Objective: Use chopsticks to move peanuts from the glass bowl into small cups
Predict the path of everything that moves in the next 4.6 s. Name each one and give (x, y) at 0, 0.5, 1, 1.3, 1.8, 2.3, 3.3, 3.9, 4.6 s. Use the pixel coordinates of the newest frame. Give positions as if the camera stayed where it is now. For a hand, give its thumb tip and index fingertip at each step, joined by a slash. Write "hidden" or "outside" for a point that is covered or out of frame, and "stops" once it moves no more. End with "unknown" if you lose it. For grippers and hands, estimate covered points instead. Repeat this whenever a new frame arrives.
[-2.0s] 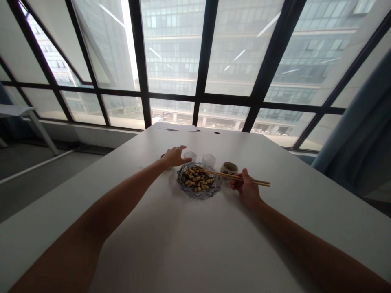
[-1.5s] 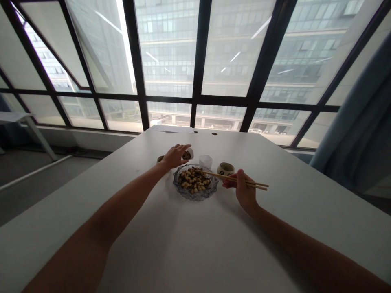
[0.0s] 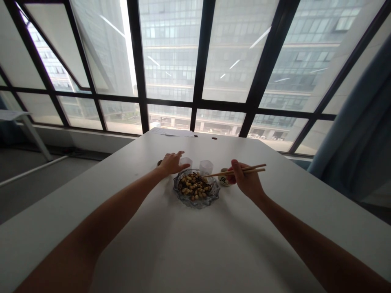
wooden chopsticks: (235, 172) (233, 174) (237, 182) (237, 189) (241, 190) (238, 187) (240, 187) (243, 197) (239, 186)
left hand: (188, 164)/(184, 152) (171, 166)/(162, 156) (172, 168)/(163, 158) (171, 168)/(163, 159) (172, 168)/(164, 159) (171, 169)/(164, 159) (171, 169)/(164, 160) (172, 169)/(164, 159) (187, 165)/(182, 152)
right hand: (232, 161)/(229, 171) (231, 163)/(228, 174) (240, 173)/(235, 181) (241, 180)/(235, 188) (241, 180)/(234, 188) (243, 176)/(235, 187) (234, 177)/(233, 185) (232, 196)/(233, 193) (234, 178)/(230, 185)

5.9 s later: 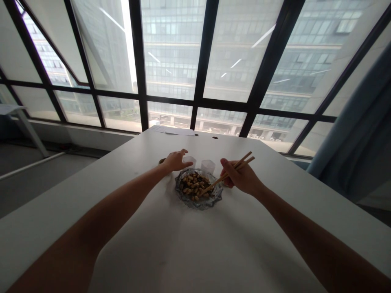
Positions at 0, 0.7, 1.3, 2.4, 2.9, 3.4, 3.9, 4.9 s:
wooden chopsticks: (227, 175) (233, 177) (231, 179) (233, 178) (238, 173) (243, 166) (247, 168) (288, 161)
beige ceramic teacup: (162, 161) (167, 165) (167, 166) (167, 166) (167, 166) (168, 166) (167, 167) (170, 166)
left hand: (191, 163)/(188, 153) (172, 170)/(166, 158) (172, 170)/(166, 158) (172, 170)/(167, 159) (172, 170)/(166, 158) (173, 172)/(167, 158) (173, 172)/(167, 158) (229, 188)/(231, 169)
right hand: (220, 159)/(223, 178) (224, 168)/(230, 181) (220, 171)/(228, 182) (222, 173)/(230, 184) (230, 162)/(233, 175) (244, 153)/(241, 166) (241, 153)/(240, 167) (279, 149)/(275, 163)

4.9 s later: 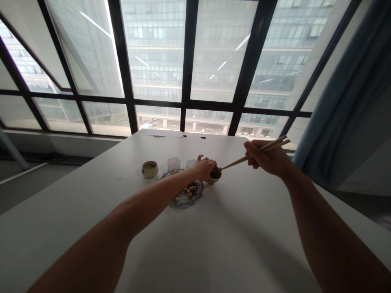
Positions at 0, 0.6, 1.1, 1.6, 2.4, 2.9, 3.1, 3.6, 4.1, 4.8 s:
wooden chopsticks: (255, 155) (244, 156) (222, 169) (217, 166) (210, 174) (209, 174) (211, 173) (208, 175) (213, 167) (235, 155)
left hand: (213, 185)/(215, 166) (220, 185)/(215, 168) (176, 163)/(177, 155) (158, 171)/(155, 162) stops
right hand: (244, 144)/(247, 157) (232, 150)/(239, 162) (210, 158)/(218, 172) (207, 157)/(214, 169) (200, 166)/(208, 177) (202, 163)/(206, 175) (200, 167)/(207, 178) (198, 173)/(204, 180) (207, 156)/(210, 167) (225, 146)/(232, 159)

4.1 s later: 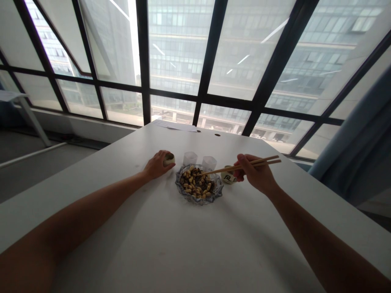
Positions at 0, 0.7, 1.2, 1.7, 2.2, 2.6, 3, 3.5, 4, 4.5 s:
wooden chopsticks: (240, 167) (267, 158) (232, 175) (223, 179) (231, 178) (234, 178) (237, 173) (239, 170) (237, 170) (236, 172)
right hand: (236, 154)/(235, 167) (259, 146)/(260, 161) (224, 162)/(225, 175) (217, 170)/(221, 183) (222, 168)/(226, 182) (228, 163)/(229, 179) (230, 162)/(228, 174) (238, 154)/(234, 170) (236, 156)/(234, 170) (232, 158)/(232, 172)

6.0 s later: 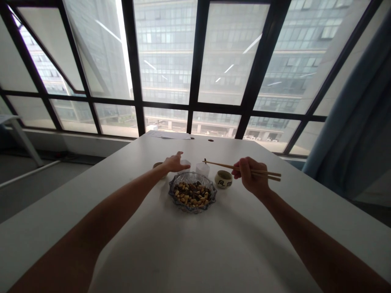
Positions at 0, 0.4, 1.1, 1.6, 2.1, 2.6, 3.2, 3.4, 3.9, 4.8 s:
wooden chopsticks: (243, 169) (239, 172) (228, 169) (219, 176) (223, 180) (220, 180) (219, 180) (219, 181) (222, 171) (238, 164)
left hand: (189, 167)/(183, 154) (188, 166)/(191, 150) (187, 167)/(185, 152) (177, 165)/(173, 158) (167, 172)/(162, 163) (167, 173)/(162, 163) (167, 173)/(163, 164) (167, 173)/(163, 164) (167, 176)/(161, 160) (168, 174)/(162, 159)
right hand: (239, 158)/(234, 170) (236, 164)/(232, 174) (222, 155)/(223, 170) (209, 174)/(216, 180) (212, 175)/(218, 184) (209, 175)/(216, 183) (209, 173)/(216, 182) (209, 174)/(215, 182) (222, 160)/(224, 170) (231, 154)/(235, 165)

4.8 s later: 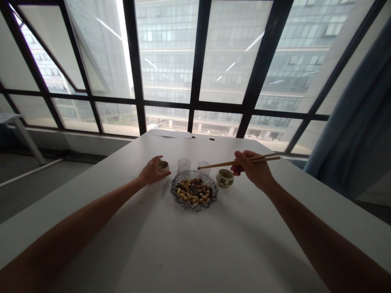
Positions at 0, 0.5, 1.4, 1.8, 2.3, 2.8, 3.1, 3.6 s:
wooden chopsticks: (239, 162) (250, 159) (250, 160) (255, 157) (271, 158) (267, 160) (265, 161) (237, 176)
left hand: (170, 172)/(164, 157) (206, 172)/(207, 155) (203, 170)/(202, 157) (186, 167)/(194, 155) (227, 185)/(227, 169) (227, 186)/(232, 162) (226, 187)/(227, 163) (184, 161)/(183, 157)
right hand: (233, 152)/(236, 163) (242, 150)/(246, 161) (243, 151)/(246, 161) (249, 148)/(251, 159) (265, 149)/(267, 159) (257, 153)/(260, 163) (256, 153)/(259, 164) (226, 167)/(234, 179)

